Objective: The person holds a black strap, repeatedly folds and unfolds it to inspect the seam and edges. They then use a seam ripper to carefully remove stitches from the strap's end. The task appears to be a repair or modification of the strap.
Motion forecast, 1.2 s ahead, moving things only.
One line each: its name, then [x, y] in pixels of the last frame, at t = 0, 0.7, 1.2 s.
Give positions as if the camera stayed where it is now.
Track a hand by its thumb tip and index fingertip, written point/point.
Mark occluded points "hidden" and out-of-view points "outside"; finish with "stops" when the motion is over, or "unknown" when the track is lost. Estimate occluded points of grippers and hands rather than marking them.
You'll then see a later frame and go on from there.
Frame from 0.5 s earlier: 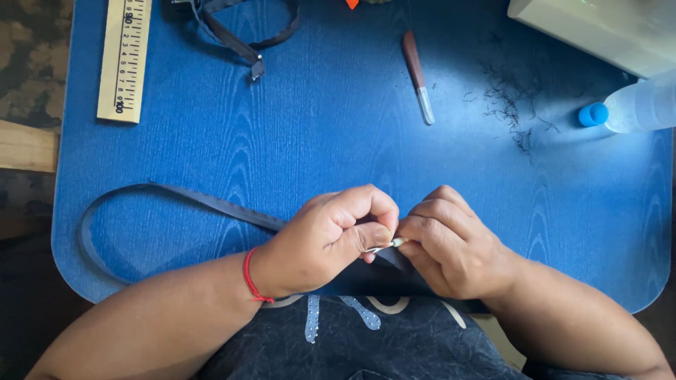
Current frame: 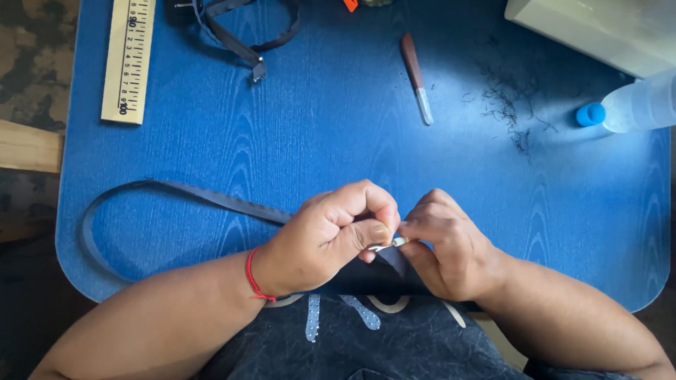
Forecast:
white-handled seam ripper: [397, 242] [454, 232] [474, 179]
left hand: [386, 225]/[389, 234] [401, 221]/[402, 222] [393, 213]/[398, 199]
right hand: [410, 245]/[407, 229] [400, 230]/[409, 222] [421, 222]/[465, 201]

